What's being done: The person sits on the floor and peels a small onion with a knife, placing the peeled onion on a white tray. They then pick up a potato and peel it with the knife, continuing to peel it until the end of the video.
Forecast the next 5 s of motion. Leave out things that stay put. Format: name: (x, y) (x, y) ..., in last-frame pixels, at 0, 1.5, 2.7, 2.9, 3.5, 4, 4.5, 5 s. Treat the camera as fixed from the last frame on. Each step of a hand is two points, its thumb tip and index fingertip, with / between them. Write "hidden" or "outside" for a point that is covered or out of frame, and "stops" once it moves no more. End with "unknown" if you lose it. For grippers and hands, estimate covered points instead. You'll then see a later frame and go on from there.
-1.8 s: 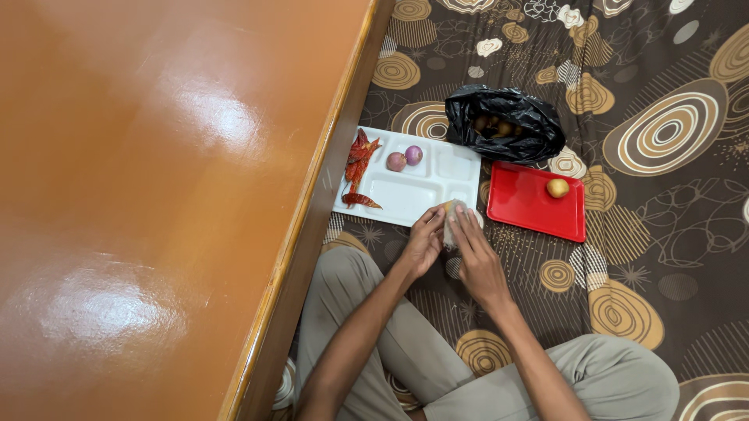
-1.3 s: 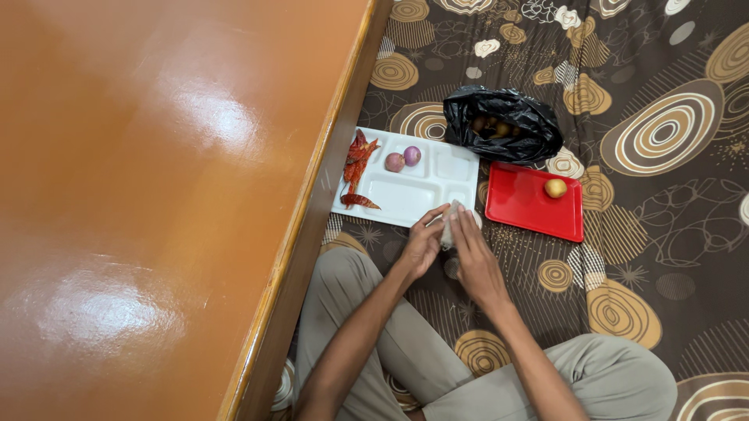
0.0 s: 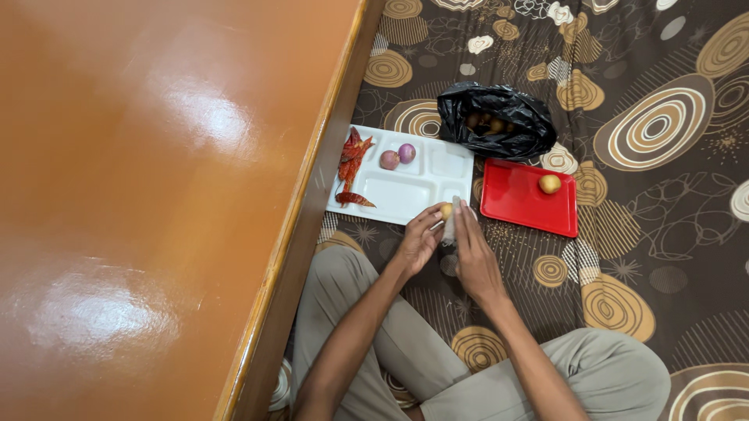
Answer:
right hand: (471, 248)/(458, 209) (476, 245)/(461, 205) (470, 251)/(450, 212) (473, 248)/(462, 206) (459, 255)/(446, 213) (459, 255)/(445, 214) (456, 250)/(451, 211) (462, 245)/(446, 213)

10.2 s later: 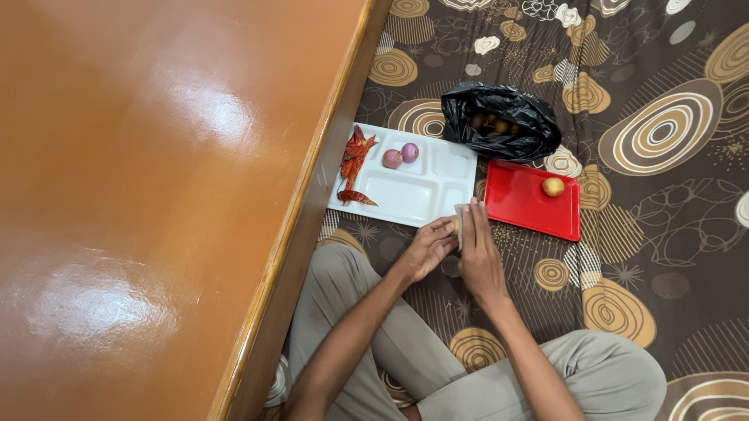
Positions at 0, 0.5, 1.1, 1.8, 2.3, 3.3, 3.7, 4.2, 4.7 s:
small yellow potato: (454, 226) (455, 225) (447, 211) (462, 221) hidden hidden (449, 213) stops
left hand: (450, 226)/(459, 218) (446, 222)/(457, 215) (442, 218)/(449, 207) (454, 228)/(462, 212) (449, 222)/(461, 220) (447, 219)/(456, 208) (441, 213)/(453, 205) (443, 216)/(451, 211) (442, 216)/(443, 217)

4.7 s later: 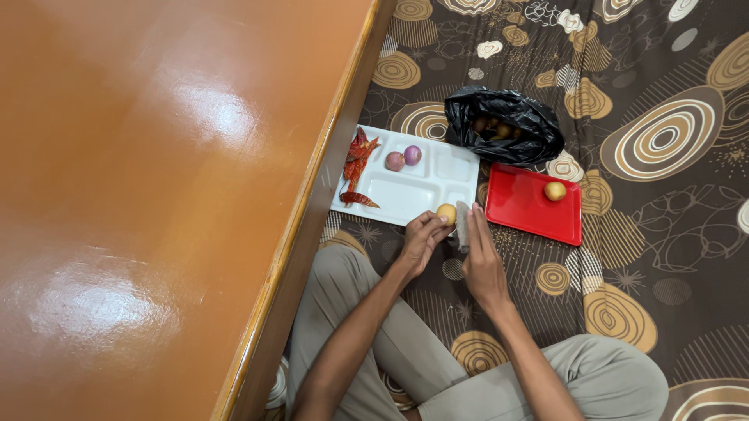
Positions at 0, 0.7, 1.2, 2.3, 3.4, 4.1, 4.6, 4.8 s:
small grey-white wiping cloth: (462, 225) (460, 225) (453, 229) (446, 229) (446, 230) (443, 234) (451, 231) (451, 233)
right hand: (480, 250)/(472, 210) (475, 253)/(467, 213) (472, 253)/(458, 217) (467, 253)/(449, 221) (467, 252)/(448, 221) (462, 252)/(440, 224) (470, 254)/(453, 218) (470, 254)/(453, 219)

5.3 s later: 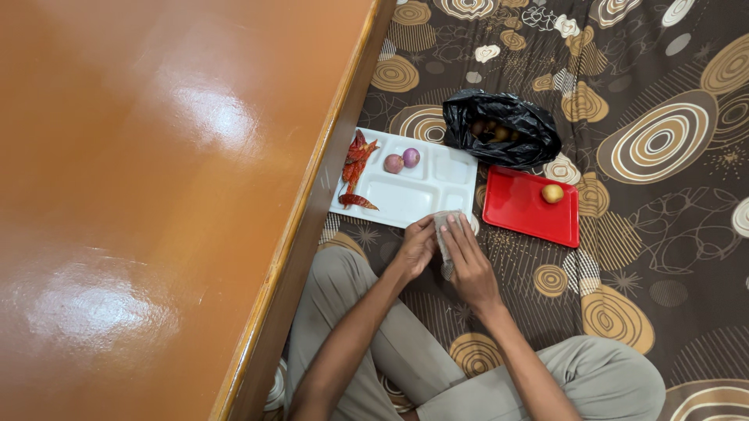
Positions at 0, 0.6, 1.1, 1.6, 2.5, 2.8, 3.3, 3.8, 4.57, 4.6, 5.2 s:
small yellow potato: hidden hidden hidden hidden hidden hidden hidden hidden (448, 213) (448, 215) (454, 229)
small grey-white wiping cloth: (444, 236) (450, 236) (450, 235) (451, 231) (446, 239) (443, 236) (440, 237) (444, 241) (438, 238) (439, 238) (461, 232)
left hand: (438, 221)/(446, 214) (442, 224)/(452, 211) (446, 227)/(450, 214) (447, 229)/(452, 217) (450, 233)/(458, 219) (439, 223)/(447, 212) (442, 226)/(449, 215) (446, 229)/(454, 217) (439, 223)/(446, 215) (438, 223)/(445, 215) (448, 225)/(462, 218)
right hand: (463, 251)/(446, 223) (469, 252)/(453, 220) (468, 253)/(453, 217) (469, 249)/(453, 216) (462, 251)/(447, 217) (463, 252)/(445, 219) (463, 248)/(442, 220) (463, 248)/(447, 218) (464, 253)/(441, 221) (463, 253)/(440, 221) (477, 248)/(464, 211)

